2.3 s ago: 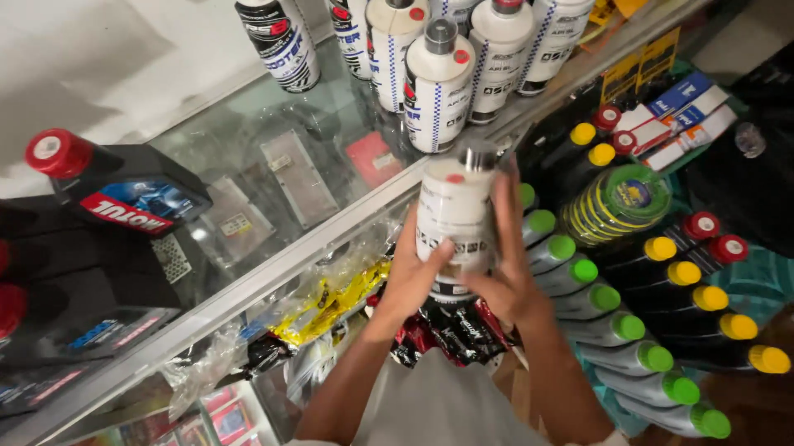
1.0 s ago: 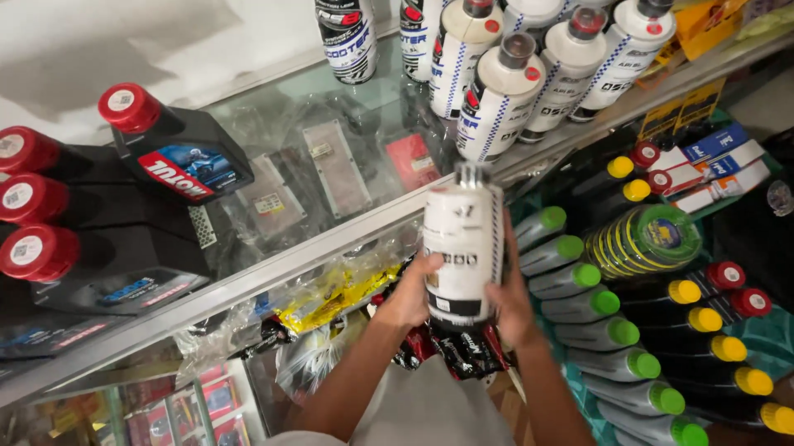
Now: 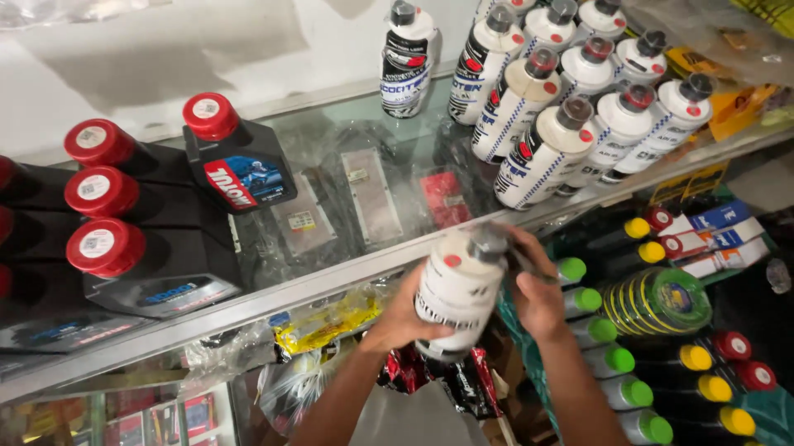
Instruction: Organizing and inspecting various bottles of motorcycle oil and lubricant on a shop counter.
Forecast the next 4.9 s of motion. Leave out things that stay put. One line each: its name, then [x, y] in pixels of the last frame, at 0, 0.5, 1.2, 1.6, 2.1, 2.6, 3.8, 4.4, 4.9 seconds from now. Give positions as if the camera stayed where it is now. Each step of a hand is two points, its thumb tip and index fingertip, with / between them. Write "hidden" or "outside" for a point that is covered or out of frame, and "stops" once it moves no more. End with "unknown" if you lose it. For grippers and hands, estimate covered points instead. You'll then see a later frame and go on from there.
white scooter oil bottle: [459, 291] [443, 249] [449, 219] [446, 198] outside outside outside [452, 15] [452, 9]
small dark wiping cloth: [521, 260] [504, 252] [502, 208] [542, 175] hidden hidden hidden hidden hidden
left hand: [458, 342]/[454, 262] [458, 298]/[436, 222] [469, 271]/[439, 187] [466, 245]/[427, 165] [517, 55]/outside outside [452, 17]/outside [447, 21]/outside [462, 17]/outside
right hand: [522, 285]/[504, 236] [467, 264]/[475, 228] [485, 182]/[470, 169] [538, 160]/[523, 149] outside outside outside [459, 8]/outside outside

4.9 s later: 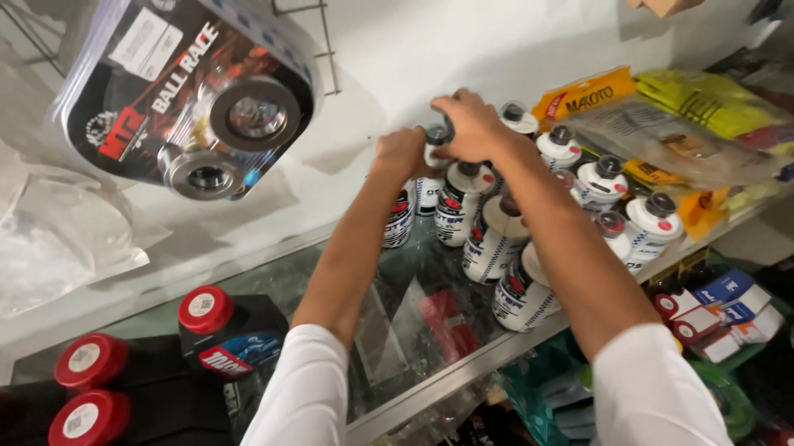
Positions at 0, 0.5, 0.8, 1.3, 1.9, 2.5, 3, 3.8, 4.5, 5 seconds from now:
white scooter oil bottle: [431, 171] [593, 297] stops
white scooter oil bottle: [398, 216] [402, 193] [397, 208] stops
white scooter oil bottle: [612, 239] [612, 239] [612, 239] [612, 239] [612, 239] [596, 255] [661, 321] outside outside [600, 445]
small dark wiping cloth: hidden [711, 332] outside outside [634, 431] hidden hidden outside outside outside
left hand: [441, 173]/[416, 142] [421, 221]/[365, 183] [416, 242]/[381, 200] [425, 237]/[379, 205] [481, 354]/[459, 321] outside outside/[603, 416] outside/[590, 439] outside/[574, 416] outside/[579, 415]
right hand: [437, 156]/[436, 107] [663, 323]/[675, 300] outside outside [604, 412]/[604, 401] [618, 290]/[645, 213] [687, 377]/[763, 301] outside outside outside

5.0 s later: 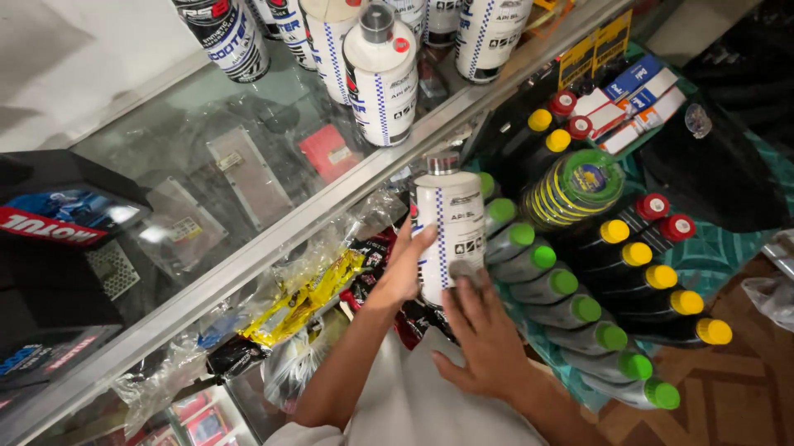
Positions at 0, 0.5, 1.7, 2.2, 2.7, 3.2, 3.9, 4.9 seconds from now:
white scooter oil bottle: [449, 232] [415, 225] [444, 238] [435, 251] [487, 251] [456, 251] [459, 237] [466, 270]
small dark wiping cloth: [466, 275] [439, 265] [490, 266] hidden hidden hidden [477, 300] hidden
left hand: [433, 237]/[429, 210] [402, 226]/[391, 212] [427, 242]/[436, 213] [400, 249]/[439, 228] [480, 285]/[457, 204] [447, 261]/[446, 228] [442, 254]/[449, 219] [427, 269]/[463, 256]
right hand: [433, 350]/[448, 287] [413, 347]/[427, 280] [443, 347]/[472, 277] [421, 371]/[481, 284] [439, 317]/[535, 262] [442, 354]/[468, 269] [439, 366]/[461, 303] [491, 322]/[508, 217]

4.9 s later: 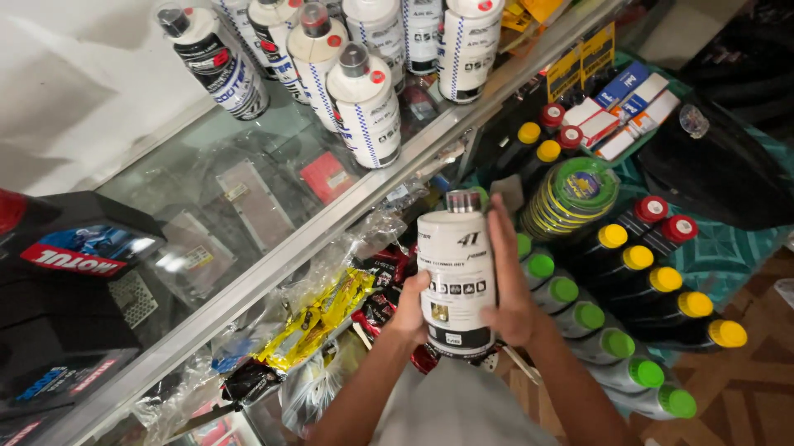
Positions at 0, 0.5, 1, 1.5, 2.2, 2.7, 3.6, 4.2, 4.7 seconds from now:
white scooter oil bottle: [458, 275] [457, 261] [446, 260] [426, 257] [433, 270] [417, 259] [440, 267] [444, 271] [442, 282]
small dark wiping cloth: hidden hidden hidden [472, 296] [465, 305] [460, 311] hidden hidden hidden
left hand: [423, 278]/[460, 265] [423, 271]/[449, 238] [459, 286]/[439, 224] [421, 276]/[418, 235] [423, 290]/[431, 246] [405, 276]/[419, 241] [407, 272]/[438, 255] [415, 282]/[439, 241] [449, 305]/[430, 239]
right hand: [475, 316]/[485, 218] [443, 345]/[495, 266] [444, 343]/[494, 251] [443, 383]/[463, 303] [449, 379]/[478, 291] [434, 393]/[442, 323] [464, 355]/[479, 268] [428, 360]/[488, 272] [446, 359]/[490, 250]

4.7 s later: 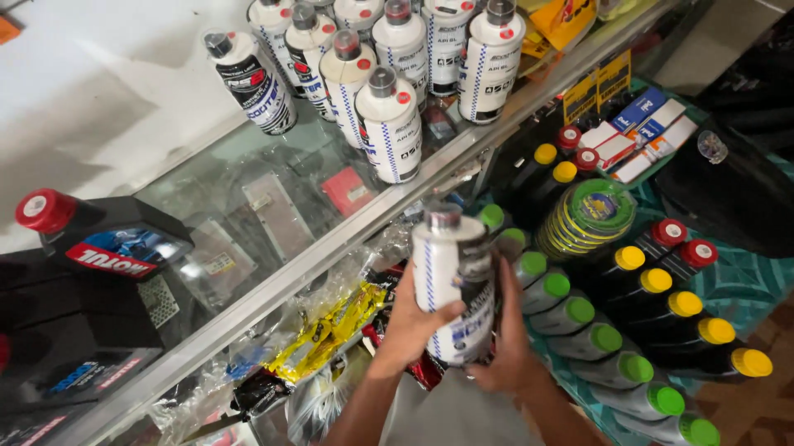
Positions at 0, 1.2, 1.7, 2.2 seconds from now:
left hand: [462, 309]/[443, 246] [414, 296]/[444, 271] [408, 286]/[444, 278] [430, 296]/[474, 269]
right hand: [458, 362]/[501, 257] [453, 367]/[483, 276] [466, 400]/[489, 297] [479, 359]/[504, 261]

